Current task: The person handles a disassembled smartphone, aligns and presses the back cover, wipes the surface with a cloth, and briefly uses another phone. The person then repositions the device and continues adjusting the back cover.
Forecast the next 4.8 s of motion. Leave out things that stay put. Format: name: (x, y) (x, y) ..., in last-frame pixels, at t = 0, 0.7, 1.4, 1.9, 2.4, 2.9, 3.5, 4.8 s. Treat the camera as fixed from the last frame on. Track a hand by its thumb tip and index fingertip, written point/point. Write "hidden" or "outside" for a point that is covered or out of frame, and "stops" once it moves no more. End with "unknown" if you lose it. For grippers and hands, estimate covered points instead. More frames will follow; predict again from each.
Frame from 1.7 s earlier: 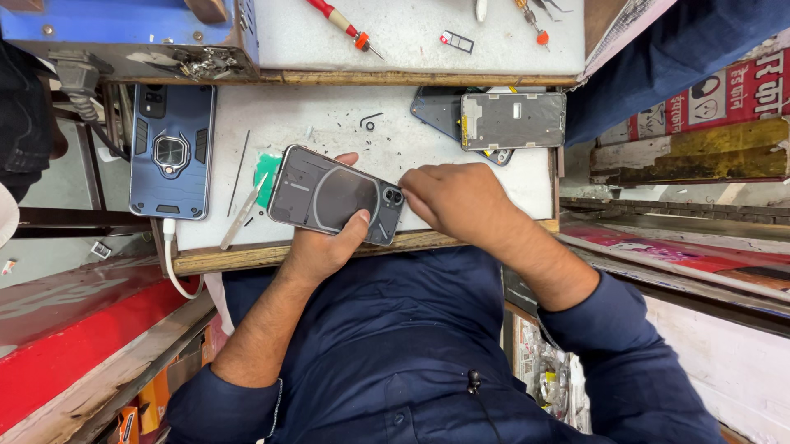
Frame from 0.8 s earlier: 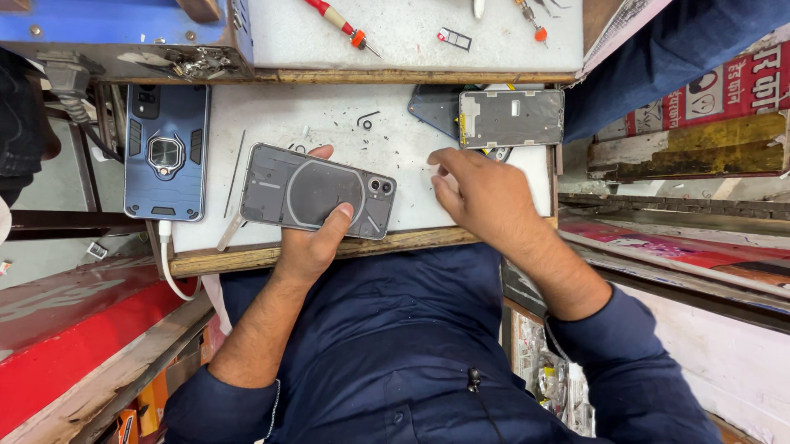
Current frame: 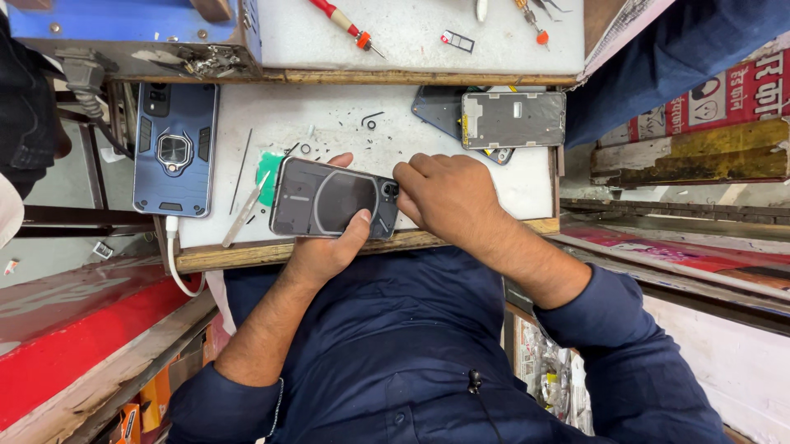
gray smartphone with transparent back: (334, 200) (406, 192) (388, 225) (374, 213) stops
red and white patterned cloth: hidden hidden hidden hidden outside (237, 346) (381, 212) (349, 304)
left hand: (363, 218)/(347, 162) (413, 226)/(403, 174) (368, 263)/(361, 222) (365, 262)/(338, 214) (324, 257)/(302, 202) (263, 380)/(264, 296) (374, 226)/(362, 188) (346, 265)/(366, 253)
right hand: (400, 192)/(407, 181) (449, 168)/(433, 152) (458, 141)/(450, 134) unknown

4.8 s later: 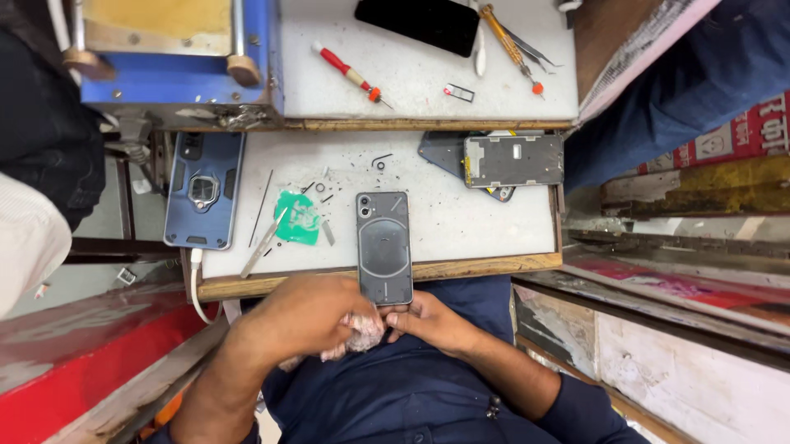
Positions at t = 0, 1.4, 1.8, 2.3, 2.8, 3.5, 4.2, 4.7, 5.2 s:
gray smartphone with transparent back: (384, 248) (392, 271) (395, 270) (416, 271) (410, 280) stops
red and white patterned cloth: (358, 333) (335, 195) (330, 230) (391, 270) (363, 234) (364, 240) (367, 245) stops
left hand: (356, 295)/(376, 283) (362, 217)/(362, 188) (335, 235)/(328, 204) (376, 268)/(373, 236) (352, 238)/(370, 214) (367, 262)/(380, 235) (374, 258)/(382, 234) (372, 265)/(381, 235) (372, 267)/(381, 238)
right hand: (390, 317)/(372, 310) (396, 319)/(374, 320) (401, 320)/(375, 321) (415, 281)/(388, 250) (414, 281)/(376, 246) (410, 290)/(383, 264) stops

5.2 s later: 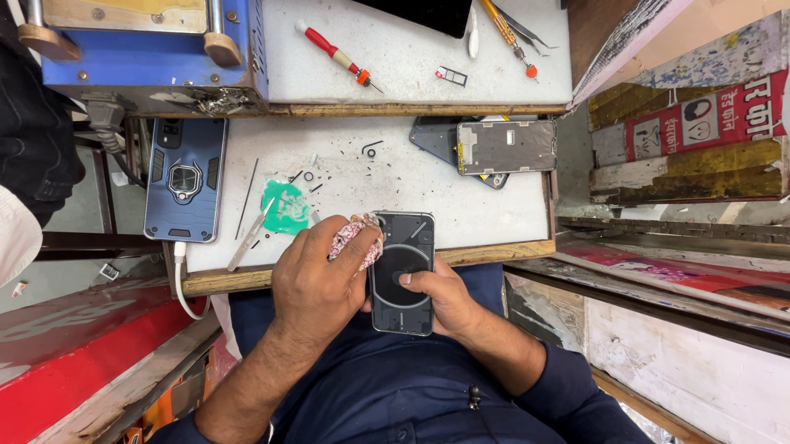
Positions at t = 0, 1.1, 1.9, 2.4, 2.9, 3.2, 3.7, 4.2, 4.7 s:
gray smartphone with transparent back: (402, 273) (407, 273) (411, 278) (405, 247) (386, 228) (393, 234) (391, 239) (379, 225) (365, 153)
red and white patterned cloth: (358, 241) (365, 251) (372, 153) hidden hidden hidden hidden hidden hidden
left hand: (363, 258)/(372, 228) (361, 274)/(372, 240) (361, 163)/(367, 133) (339, 230)/(326, 195) (372, 272)/(349, 222) (370, 280)/(364, 238) (367, 288)/(361, 245) (362, 276)/(355, 233) (355, 199)/(342, 168)
right hand: (405, 282)/(377, 254) (413, 280)/(386, 247) (417, 270)/(373, 243) (440, 210)/(386, 201) (437, 183)/(376, 182) (436, 185)/(414, 164) (452, 164)/(450, 165) (474, 187)/(467, 178) (447, 207)/(439, 201)

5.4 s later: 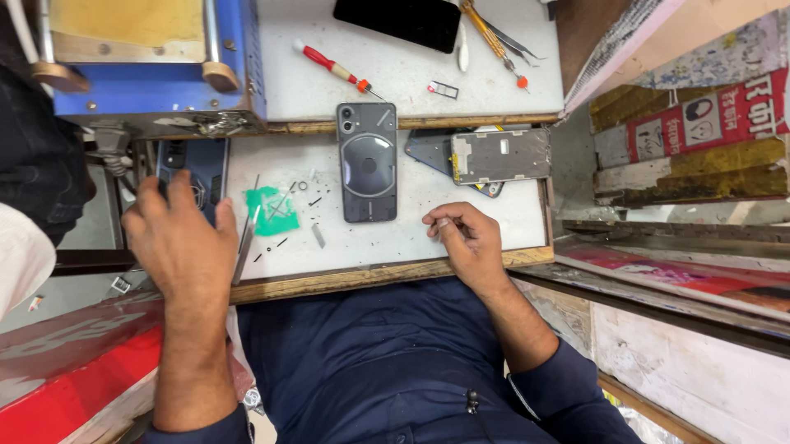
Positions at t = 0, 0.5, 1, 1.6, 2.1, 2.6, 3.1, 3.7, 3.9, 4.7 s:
phone in blue ring case: (194, 183) (198, 194) (159, 302) (186, 295) (192, 288) stops
white charging cable: hidden hidden (229, 378) (247, 371) (259, 365) (264, 364) (264, 363) (269, 359) (269, 360) (263, 364)
left hand: (229, 205)/(187, 175) (236, 217)/(187, 198) (133, 327)/(154, 268) (145, 300)/(175, 266) (155, 300)/(183, 268) (161, 303)/(186, 264) (146, 310)/(186, 258) (162, 302)/(186, 256) (163, 292)/(188, 257) (148, 288)/(178, 256)
right hand: (442, 220)/(434, 216) (415, 241)/(403, 238) (248, 291)/(220, 257) (219, 282)/(192, 273) (225, 274)/(198, 268) (234, 269)/(203, 268) (232, 271)/(204, 267) (238, 257)/(202, 268) (239, 259)/(202, 269) (245, 265)/(207, 264)

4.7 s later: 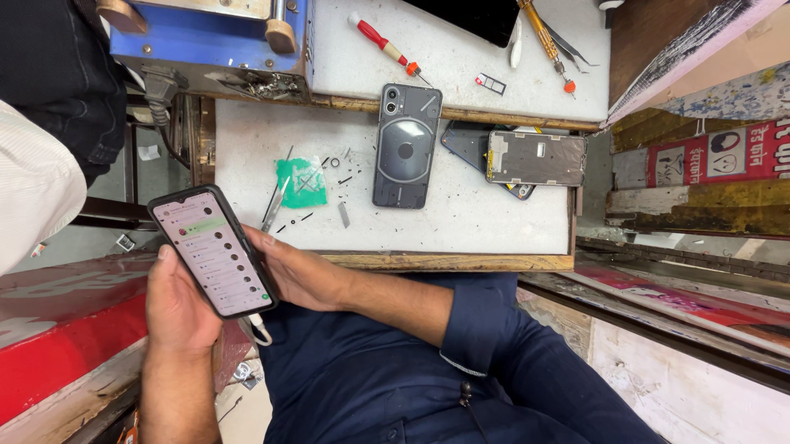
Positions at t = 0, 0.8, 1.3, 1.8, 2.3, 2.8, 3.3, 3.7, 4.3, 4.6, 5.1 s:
phone in blue ring case: (212, 252) (222, 187) (229, 175) (239, 148) (237, 151) (196, 197) (186, 175) (197, 179) (203, 180) stops
white charging cable: (265, 337) hidden hidden hidden hidden (242, 328) (225, 332) (226, 343) (227, 337) (222, 322) (222, 322)
left hand: (163, 246)/(195, 218) (235, 208)/(183, 154) (250, 205)/(199, 137) (258, 169)/(211, 102) (260, 191)/(210, 122) (176, 230)/(155, 203) (105, 191)/(180, 192) (144, 220)/(135, 220) (194, 247)/(130, 211) (181, 243)/(116, 205) (332, 316)/(329, 295)
right hand: (263, 235)/(223, 230) (369, 291)/(349, 281) (362, 287)/(350, 277) (362, 279)/(354, 276) (360, 275)/(350, 269) (359, 274)/(348, 270) (360, 272)/(348, 271) (360, 273)/(347, 269) (360, 279)/(351, 269) (368, 310)/(354, 289) (459, 205)/(444, 192)

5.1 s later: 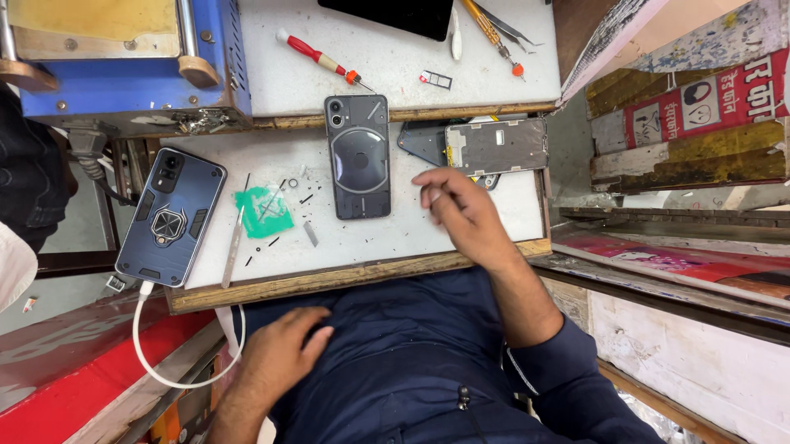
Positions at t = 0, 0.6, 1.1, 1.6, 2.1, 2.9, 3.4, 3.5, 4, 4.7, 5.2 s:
gray smartphone with transparent back: (358, 157) (358, 157) (358, 157) (358, 157) (356, 157) (383, 189) (397, 186) (401, 195) (397, 216) (390, 222) (390, 221)
small flat metal blade: (310, 233) (310, 233) (310, 233) (310, 233) (310, 233) (310, 233) (310, 233) (310, 233) (307, 239) (304, 249) (355, 188)
left hand: (325, 330)/(320, 309) (330, 350)/(333, 320) (362, 315)/(355, 285) (351, 291)/(352, 270) (335, 201)/(327, 183) (313, 203)/(328, 191) (250, 225)/(246, 212) (270, 239)/(265, 225) (321, 248)/(309, 231) (325, 230)/(324, 213) (354, 195)/(352, 177)
right hand: (433, 202)/(416, 191) (380, 272)/(371, 260) (416, 301)/(404, 277) (449, 273)/(446, 255) (412, 207)/(408, 171) (392, 204)/(380, 185) (424, 208)/(401, 171) (434, 216)/(418, 167) (436, 222)/(432, 196) (418, 241)/(408, 190) (412, 240)/(395, 194)

